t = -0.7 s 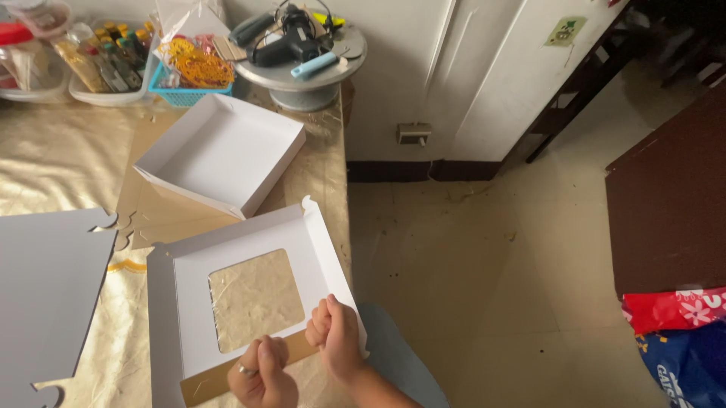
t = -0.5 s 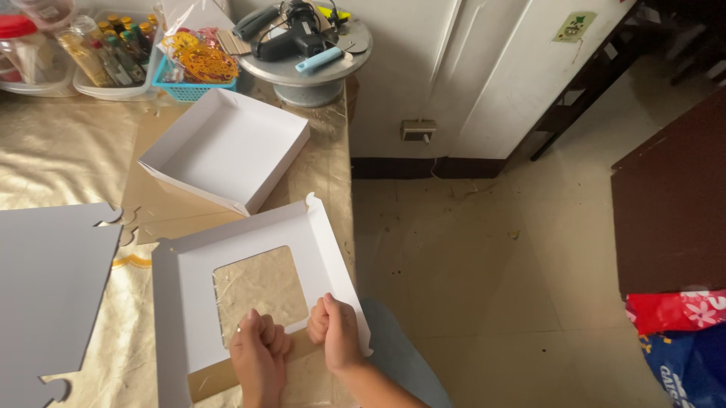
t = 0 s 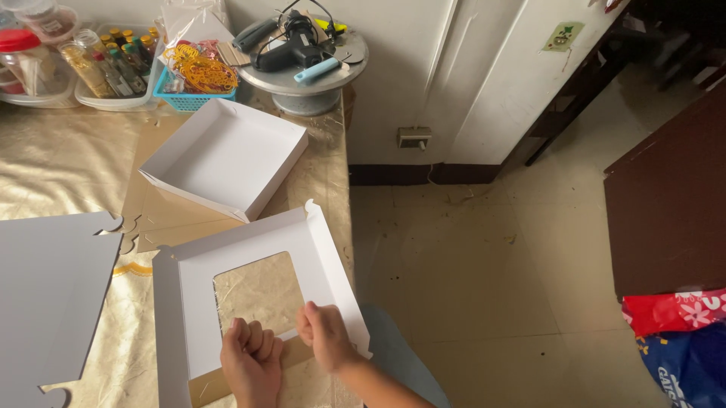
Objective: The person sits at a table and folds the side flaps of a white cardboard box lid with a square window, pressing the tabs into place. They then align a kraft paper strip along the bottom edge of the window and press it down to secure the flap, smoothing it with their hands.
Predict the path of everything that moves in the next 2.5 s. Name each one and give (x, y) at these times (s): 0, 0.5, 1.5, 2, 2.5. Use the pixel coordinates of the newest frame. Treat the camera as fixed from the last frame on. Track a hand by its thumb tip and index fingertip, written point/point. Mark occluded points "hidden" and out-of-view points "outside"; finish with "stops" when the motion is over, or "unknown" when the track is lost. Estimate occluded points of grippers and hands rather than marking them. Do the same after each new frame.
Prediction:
left hand: (237, 320)/(242, 349) (183, 338)/(187, 370) (172, 349)/(180, 378) (168, 358)/(184, 386) (187, 359)/(203, 387)
right hand: (314, 302)/(320, 334) (305, 298)/(313, 328) (265, 330)/(287, 352) (217, 351)/(238, 375) (281, 334)/(296, 368)

